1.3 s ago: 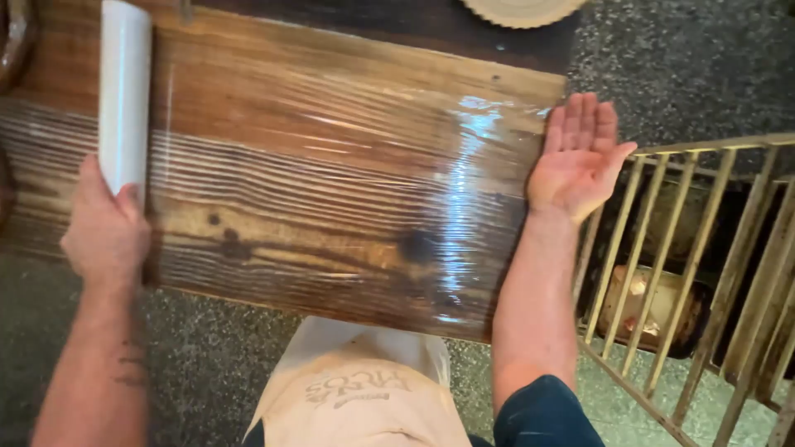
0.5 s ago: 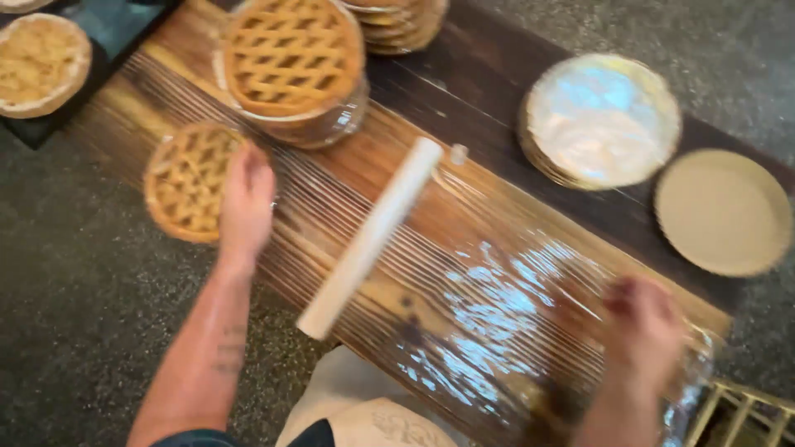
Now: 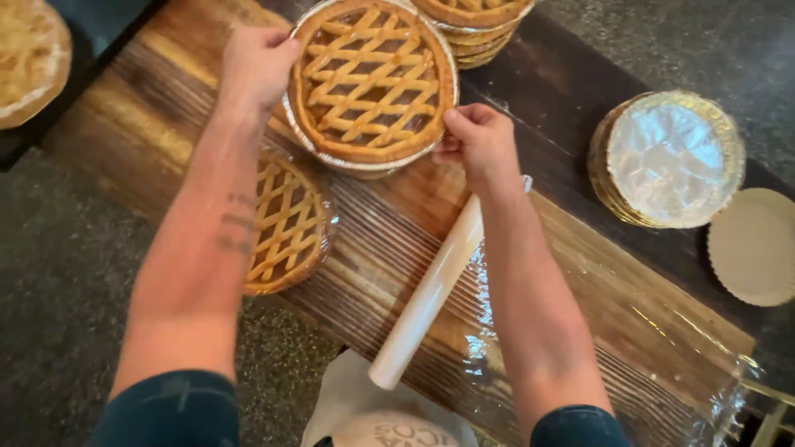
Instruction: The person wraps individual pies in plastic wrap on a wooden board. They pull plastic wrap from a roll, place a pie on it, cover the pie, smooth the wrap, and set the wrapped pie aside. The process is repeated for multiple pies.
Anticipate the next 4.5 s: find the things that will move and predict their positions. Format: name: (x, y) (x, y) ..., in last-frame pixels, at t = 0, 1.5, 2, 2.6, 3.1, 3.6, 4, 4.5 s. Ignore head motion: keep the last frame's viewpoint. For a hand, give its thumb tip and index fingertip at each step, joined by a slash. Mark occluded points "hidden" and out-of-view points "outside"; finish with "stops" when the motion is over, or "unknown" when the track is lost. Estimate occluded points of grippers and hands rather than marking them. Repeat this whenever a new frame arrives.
lattice pie: (370, 82) (584, 376) stops
foil pie pan: (370, 92) (763, 210) (658, 168) (657, 183) stops
fluted brown paper plate: (758, 246) (758, 246) (758, 246) (757, 241) (776, 252) outside (631, 391) (606, 382)
left hand: (310, 49)/(316, 58) (728, 182)/(743, 175) (609, 127)/(596, 126) (672, 192)/(698, 158) (632, 306)/(645, 288) (754, 364)/(779, 337) (618, 374)/(605, 321) (572, 358)/(588, 314)
right hand: (449, 112)/(448, 123) outside (627, 178)/(666, 137) (706, 250)/(707, 246) (736, 256)/(737, 262) outside (702, 431)/(707, 427) (642, 414)/(669, 406)

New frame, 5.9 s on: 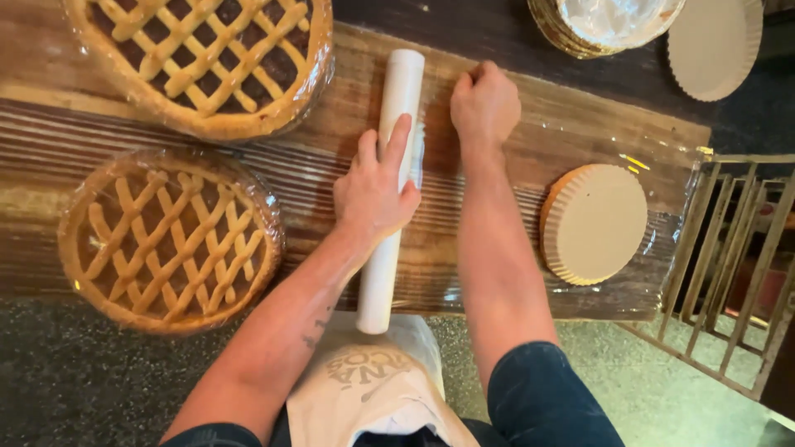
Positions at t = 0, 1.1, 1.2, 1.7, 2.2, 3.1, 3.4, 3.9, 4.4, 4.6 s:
white plastic wrap roll: (389, 192) (390, 185) (364, 187) (371, 147) stops
razor blade: (473, 75) (473, 57) stops
clear plastic wrap sheet: (553, 211) (553, 211) (553, 211) (553, 211) (553, 211) (615, 223) (586, 223) (584, 213) (608, 226) (594, 219)
left hand: (410, 189)/(405, 119) (403, 182)/(405, 111) (385, 180)/(387, 108) (456, 135)/(472, 107) (433, 132)/(476, 101) (645, 130)/(648, 131) (617, 150)/(617, 146) (687, 132)/(679, 123) (760, 172)/(781, 175) (689, 145)/(701, 162)
right hand: (465, 83)/(473, 90) (519, 111)/(515, 87) (521, 114)/(515, 90) (503, 140)/(512, 107) (464, 313)/(481, 302) (618, 325)/(629, 325) (602, 305)/(603, 293) (680, 317)/(674, 317) (713, 330)/(718, 324) (678, 331)/(683, 323)

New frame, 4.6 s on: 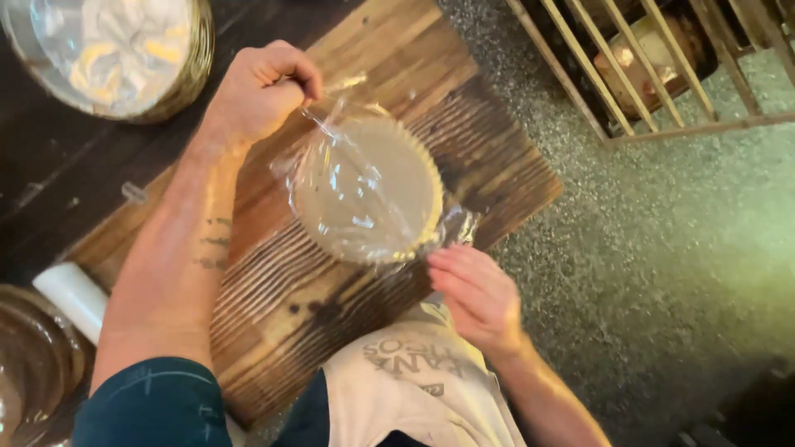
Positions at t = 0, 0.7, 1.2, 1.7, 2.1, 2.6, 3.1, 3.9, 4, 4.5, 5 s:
left hand: (294, 97)/(321, 97) (297, 166)/(298, 145) (343, 186)/(343, 177) (254, 146)/(251, 143) (327, 129)/(324, 125) (340, 169)/(322, 139) (418, 245)/(373, 174) (401, 283)/(381, 251) (396, 277)/(385, 259) (377, 227)/(344, 217) (341, 192)/(273, 167)
right hand: (438, 282)/(432, 273) (428, 157)/(425, 165) (345, 158)/(336, 150) (345, 172)/(332, 153) (348, 173)/(334, 153) (373, 196)/(349, 192) (470, 218)/(471, 227) (389, 193)/(381, 195) (388, 192)/(382, 194) (381, 235)/(374, 201) (375, 224)/(380, 153)

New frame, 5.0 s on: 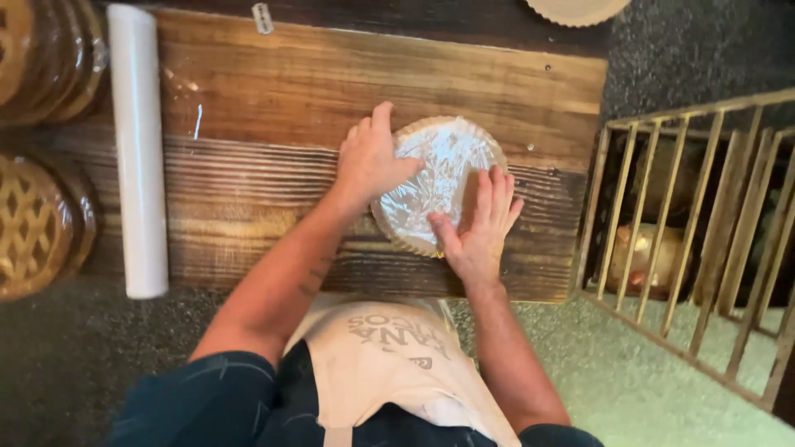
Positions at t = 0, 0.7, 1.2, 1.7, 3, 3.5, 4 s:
white plastic wrap roll: (139, 153) (139, 153) (139, 153) (138, 172) (434, 175) (529, 174) (538, 182)
lattice pie: hidden (128, 262) outside outside stops
clear plastic wrap sheet: (440, 185) (128, 262) outside outside stops
clear plastic wrap sheet: hidden hidden hidden (157, 207) (481, 181) (578, 177) (586, 140)
left hand: (427, 177)/(394, 113) (20, 310)/(14, 291) outside (167, 291)/(106, 276) (495, 283)/(504, 299) (612, 285)/(592, 301) (571, 198)/(579, 149)
right hand: (435, 222)/(486, 177) (175, 207)/(138, 205) outside (104, 7)/outside (507, 91)/(502, 89) (613, 89)/(618, 75) (665, 115)/(644, 86)

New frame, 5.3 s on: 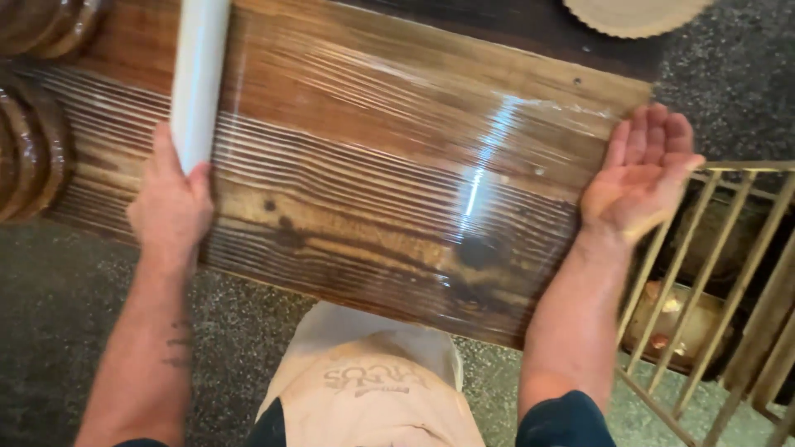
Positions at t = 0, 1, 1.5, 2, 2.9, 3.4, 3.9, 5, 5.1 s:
white plastic wrap roll: (195, 106) outside stops
lattice pie: hidden outside outside outside (421, 191) stops
fluted brown paper plate: (636, 12) (636, 12) (636, 12) (636, 12) (636, 12) (636, 12) outside outside outside
clear plastic wrap sheet: (416, 180) (386, 172) stops
left hand: (199, 164)/(160, 124) outside unknown
right hand: (700, 161)/(678, 118) outside outside outside outside outside outside outside outside

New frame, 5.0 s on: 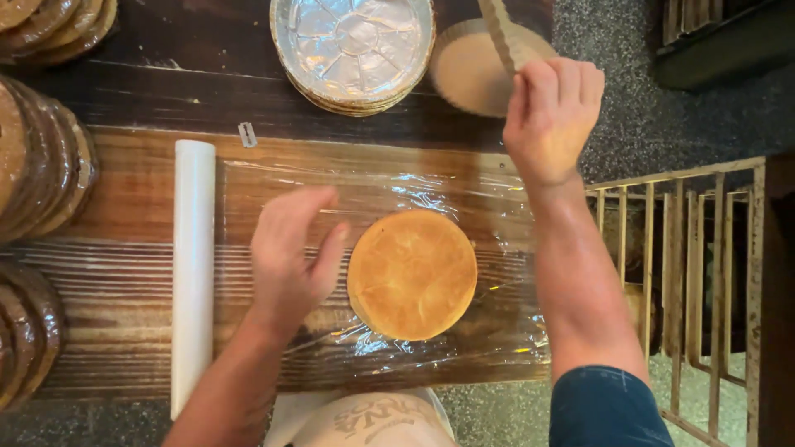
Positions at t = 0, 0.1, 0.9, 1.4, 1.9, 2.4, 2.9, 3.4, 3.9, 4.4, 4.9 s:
white plastic wrap roll: (193, 276) (193, 276) (193, 276) (166, 278) (119, 274) (122, 259) (133, 269) (146, 261) (113, 246) stops
fluted brown paper plate: (507, 35) (503, 58) (416, 275) stops
razor blade: (247, 134) (247, 134) (247, 134) (247, 131) (254, 193) (249, 184) (244, 175) (245, 143) stops
clear plastic wrap sheet: (385, 273) (385, 273) (385, 273) (385, 273) (385, 273) (385, 273) (385, 273) (385, 273) (385, 273) (385, 273) (410, 270)
left hand: (343, 223)/(329, 188) (371, 200)/(330, 144) (365, 281)/(342, 239) (208, 263)/(174, 205) (158, 261)/(127, 200) (163, 252)/(115, 196) (163, 257)/(116, 198) (163, 259)/(109, 202) (205, 204)/(212, 172) (178, 214)/(213, 171) (267, 236)/(260, 238)
right hand: (521, 81)/(522, 82) (555, 107)/(551, 102) (463, 294)/(485, 269) (248, 142)/(273, 137) (247, 196)/(254, 192) (232, 213)/(244, 222) (226, 184)/(233, 175) (221, 176)/(228, 156) (179, 203)/(194, 168) (185, 390)/(217, 367) (275, 378)/(280, 381)

